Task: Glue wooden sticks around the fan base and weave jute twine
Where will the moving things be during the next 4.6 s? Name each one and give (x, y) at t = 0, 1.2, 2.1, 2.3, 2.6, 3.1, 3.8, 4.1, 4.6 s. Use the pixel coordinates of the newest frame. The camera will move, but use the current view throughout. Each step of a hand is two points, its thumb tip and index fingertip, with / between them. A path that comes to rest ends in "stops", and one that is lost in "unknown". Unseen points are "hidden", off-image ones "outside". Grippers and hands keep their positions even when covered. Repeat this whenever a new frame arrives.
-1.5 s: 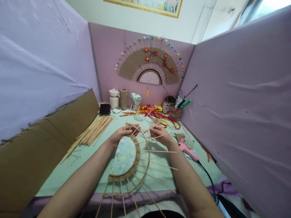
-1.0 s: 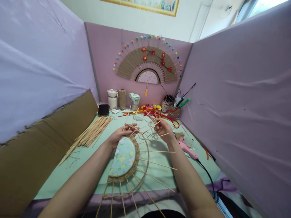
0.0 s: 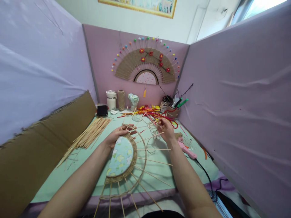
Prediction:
semicircular floral fan base with wooden spokes: (123, 157) (123, 149) (116, 144) (117, 143) (119, 140) (122, 141) (125, 144) (137, 137) (125, 128)
loose strand of jute twine: (153, 132) (148, 141) (152, 133) (152, 138) (144, 134) (143, 137) (142, 134) (150, 127) (150, 136)
left hand: (129, 131)/(133, 125) (123, 125)/(124, 118) (115, 122)/(116, 117) (114, 121)/(114, 116) (113, 121)/(115, 116) (117, 122)/(119, 118) (121, 122)/(124, 120) (130, 130)/(133, 128) (122, 124)/(124, 119)
right hand: (162, 119)/(160, 120) (147, 130)/(146, 130) (154, 122)/(152, 127) (156, 120)/(150, 127) (147, 126)/(144, 132) (142, 132)/(142, 137) (143, 131)/(142, 134) (151, 124)/(150, 127) (149, 125)/(148, 125)

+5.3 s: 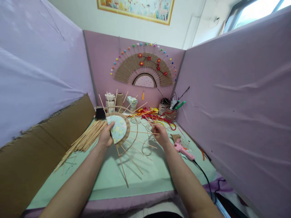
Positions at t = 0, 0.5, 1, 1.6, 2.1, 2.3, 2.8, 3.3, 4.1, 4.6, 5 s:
semicircular floral fan base with wooden spokes: (118, 128) (117, 128) (116, 128) (115, 127) (107, 124) (106, 123) (105, 123) (109, 125) (124, 120) (117, 117) (116, 118)
loose strand of jute twine: (149, 142) (150, 137) (146, 148) (145, 147) (150, 140) (150, 136) (150, 138) (146, 157) (143, 150) (145, 146) (153, 140)
left hand: (116, 123)/(116, 119) (114, 122)/(114, 118) (113, 123)/(114, 119) (112, 123)/(113, 120) (102, 120)/(103, 117) (101, 119)/(99, 117) (99, 119)/(97, 116) (104, 121)/(104, 118) (131, 122)/(129, 116) (127, 122)/(123, 115) (125, 122)/(122, 117)
right hand: (155, 124)/(155, 128) (157, 123)/(157, 127) (141, 136)/(141, 139) (141, 136)/(139, 137) (147, 129)/(146, 130) (150, 127)/(149, 129) (149, 129)/(148, 132) (136, 145)/(136, 148) (142, 132)/(142, 136) (143, 133)/(143, 135) (154, 128)/(152, 128)

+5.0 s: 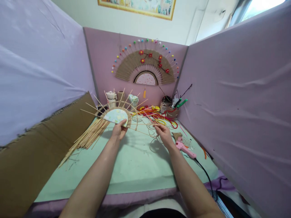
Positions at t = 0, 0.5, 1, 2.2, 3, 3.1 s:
semicircular floral fan base with wooden spokes: (117, 116) (118, 117) (120, 118) (129, 120) (134, 127) (134, 127)
loose strand of jute twine: (154, 138) (155, 135) (148, 132) (150, 135) (152, 134) (153, 134)
left hand: (126, 120)/(123, 115) (127, 120)/(124, 115) (129, 121)/(127, 117) (138, 125)/(138, 123) (145, 133)/(144, 132) (146, 133)/(145, 132)
right hand: (155, 126)/(153, 126) (158, 129)/(155, 132) (145, 139)/(141, 135) (150, 134)/(149, 137) (151, 132)/(150, 135) (152, 131)/(151, 134)

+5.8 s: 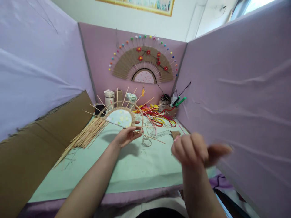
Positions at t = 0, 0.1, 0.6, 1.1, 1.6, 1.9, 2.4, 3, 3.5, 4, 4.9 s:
semicircular floral fan base with wooden spokes: (121, 117) (119, 117) (116, 116) (117, 116) (120, 117) (122, 117) (118, 116) (118, 115) (130, 118) (127, 115) (118, 113)
loose strand of jute twine: (146, 140) (146, 140) (145, 132) (153, 131) (141, 132) (144, 131) (146, 129) (151, 127) (152, 126) (152, 126) (153, 124)
left hand: (136, 128)/(139, 121) (135, 128)/(137, 120) (127, 129)/(132, 121) (128, 130)/(132, 123) (132, 131)/(136, 126) (136, 133)/(137, 131) (132, 131)/(133, 128) (129, 130)/(131, 129) (139, 134)/(144, 132) (136, 135)/(142, 124) (127, 131)/(132, 117)
right hand: (218, 148)/(191, 161) (199, 124)/(186, 134) (144, 133)/(142, 132) (161, 114)/(162, 111) (140, 132)/(140, 133) (144, 128)/(146, 132) (148, 128)/(149, 131) (153, 122)/(154, 123) (152, 121)/(153, 122) (153, 120)/(153, 122) (161, 117)/(161, 118)

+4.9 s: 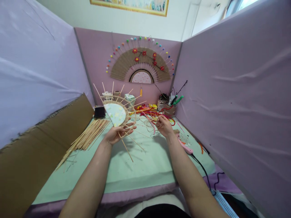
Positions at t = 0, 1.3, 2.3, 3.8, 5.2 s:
semicircular floral fan base with wooden spokes: (116, 114) (126, 117) (127, 121) (127, 136) (123, 137)
loose strand of jute twine: (151, 123) (151, 125) (153, 124) (145, 126) (156, 124)
left hand: (126, 131)/(131, 118) (124, 135)/(134, 126) (121, 141)/(132, 135) (130, 129)/(131, 128) (127, 132)/(127, 133)
right hand: (159, 117)/(160, 117) (157, 119)/(158, 117) (155, 119)/(157, 117) (144, 125)/(145, 124) (160, 117)/(161, 116)

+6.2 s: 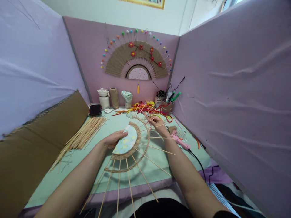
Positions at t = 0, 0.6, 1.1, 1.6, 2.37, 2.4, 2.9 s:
semicircular floral fan base with wooden spokes: (127, 140) (127, 143) (130, 149) (131, 151) (131, 148) (130, 147) (129, 142)
loose strand of jute twine: (149, 122) (150, 120) (160, 124) (158, 123) (152, 120) (152, 120) (146, 122)
left hand: (129, 134)/(130, 135) (130, 136)/(132, 137) (134, 142)/(136, 142) (135, 144)/(137, 144) (134, 140)/(136, 140) (133, 140)/(136, 140) (130, 136)/(134, 134)
right hand: (148, 119)/(149, 121) (152, 117)/(153, 116) (168, 108)/(164, 112) (172, 107)/(162, 111) (162, 109)/(157, 115) (161, 109)/(157, 114) (146, 119)/(146, 122)

